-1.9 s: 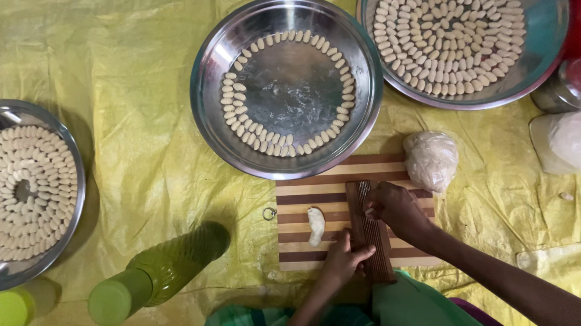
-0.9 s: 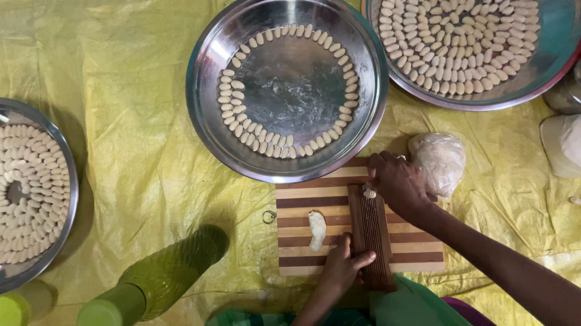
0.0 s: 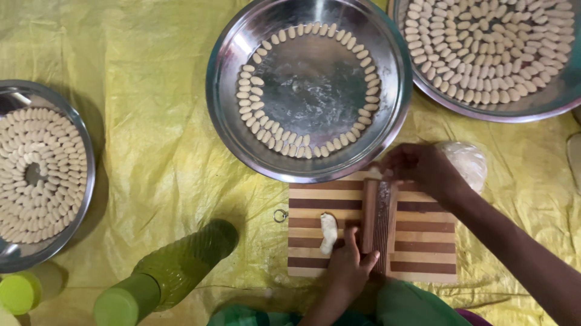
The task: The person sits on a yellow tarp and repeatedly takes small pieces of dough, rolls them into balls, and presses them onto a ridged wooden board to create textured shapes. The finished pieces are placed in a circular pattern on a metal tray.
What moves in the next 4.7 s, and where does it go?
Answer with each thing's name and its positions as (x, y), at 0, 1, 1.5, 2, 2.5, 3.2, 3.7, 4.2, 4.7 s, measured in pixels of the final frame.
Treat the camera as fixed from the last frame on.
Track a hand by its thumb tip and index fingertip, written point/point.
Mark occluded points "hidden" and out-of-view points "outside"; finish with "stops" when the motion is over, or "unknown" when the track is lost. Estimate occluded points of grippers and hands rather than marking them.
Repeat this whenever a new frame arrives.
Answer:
elongated strip of dough: (329, 233) (330, 225) hidden hidden hidden (359, 268) outside outside (350, 236)
small dough piece: (376, 169) (354, 204) (339, 159) (321, 139) (315, 140) stops
small dough piece: hidden hidden hidden hidden hidden hidden hidden outside (510, 262)
left hand: (374, 254)/(354, 233) (357, 234)/(359, 236) (339, 223)/(343, 225) (339, 222)/(344, 226) (339, 219)/(336, 216) (370, 254)/(357, 212) (426, 325)/(435, 300) outside/(452, 325) (370, 250)/(363, 234)
right hand: (392, 167)/(385, 165) (364, 207)/(359, 199) (348, 163)/(345, 159) (321, 144)/(318, 140) (325, 136)/(323, 131) (385, 269)/(370, 253) outside outside (523, 271)/(512, 249)

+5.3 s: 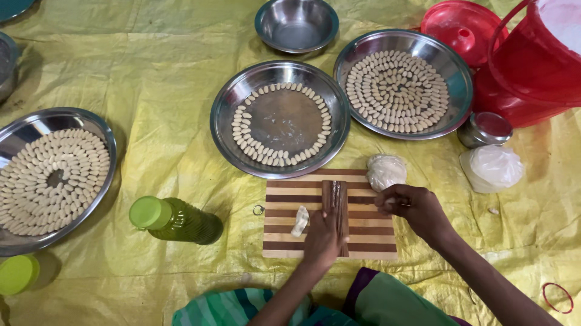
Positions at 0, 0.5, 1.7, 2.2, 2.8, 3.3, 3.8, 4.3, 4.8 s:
ridged wooden board: (335, 218) (338, 215) (337, 226) (340, 227) (339, 228) (339, 229) (340, 231) (340, 232) (344, 235)
small dough piece: (379, 202) (379, 209) (353, 196) (350, 204) (351, 207) (355, 203) (352, 206) (351, 207) (347, 211)
left hand: (348, 237)/(331, 207) (344, 249)/(323, 208) (346, 240)/(326, 221) (348, 241)/(325, 222) (348, 241)/(326, 222) (347, 241)/(327, 224) (349, 243)/(325, 225) (349, 245)/(327, 227) (353, 248)/(334, 235)
right hand: (385, 202)/(381, 200) (382, 209)/(383, 212) (359, 193)/(355, 191) (353, 199)/(353, 197) (354, 202)/(353, 204) (351, 206)/(350, 201) (353, 208)/(349, 204) (351, 207)/(350, 203) (348, 213)/(345, 208)

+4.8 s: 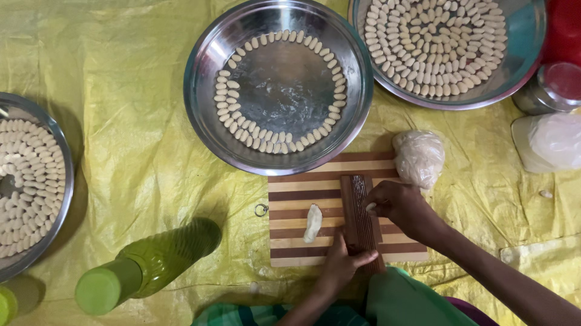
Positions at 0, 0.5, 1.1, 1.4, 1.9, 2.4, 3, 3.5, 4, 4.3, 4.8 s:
ridged wooden board: (362, 225) (368, 229) (368, 229) (367, 230) (367, 230) (371, 230) (376, 225) (375, 226) (371, 217) stops
elongated strip of dough: (313, 223) (313, 223) (313, 223) (313, 223) (313, 223) (313, 223) (313, 223) (313, 223) (315, 223) (333, 219) (359, 266)
small dough piece: (370, 207) (367, 214) (366, 204) (366, 190) (362, 189) (337, 151) (304, 137) (303, 136) (299, 133) stops
left hand: (377, 252)/(351, 226) (381, 257)/(369, 233) (381, 258)/(367, 233) (380, 257)/(367, 235) (380, 258)/(366, 236) (382, 266)/(358, 245) (386, 267)/(358, 241) (383, 267)/(357, 241) (380, 264)/(356, 230) (355, 237)/(350, 232) (377, 243)/(386, 244)
right hand: (372, 211)/(367, 204) (368, 218)/(369, 209) (366, 201)/(368, 182) (371, 178)/(370, 171) (366, 191)/(367, 183) (344, 148)/(345, 143) (312, 129)/(304, 131) (312, 129)/(307, 129) (328, 219)/(314, 210) (342, 221)/(340, 211) (378, 256)/(374, 245)

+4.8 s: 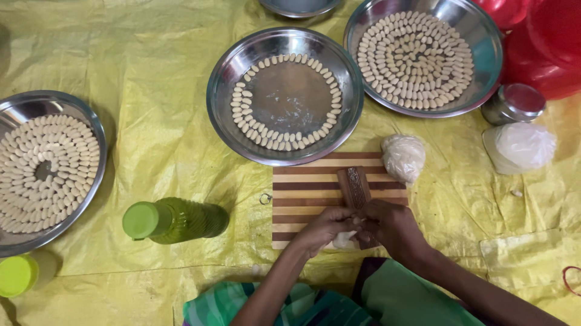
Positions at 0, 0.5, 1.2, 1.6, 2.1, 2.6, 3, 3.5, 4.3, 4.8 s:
ridged wooden board: (359, 206) (359, 206) (360, 207) (351, 203) (341, 207) (344, 213) stops
elongated strip of dough: (345, 237) (349, 233) (299, 202) stops
small dough piece: hidden (373, 226) (386, 213) (391, 216) (390, 217) (372, 215) (362, 208) (360, 197) (363, 189) (362, 182)
left hand: (360, 220)/(369, 224) (362, 222)/(362, 220) (365, 220)/(358, 212) (364, 231)/(354, 212) (356, 231)/(322, 197) (359, 221)/(334, 204) stops
right hand: (361, 228)/(357, 218) (377, 232)/(373, 225) (389, 214)/(390, 217) (387, 221)/(391, 219) (392, 217)/(387, 211) (373, 218)/(376, 217) (363, 207)/(363, 205) (358, 198)/(355, 196) (361, 189)/(360, 186) (367, 180)/(364, 179)

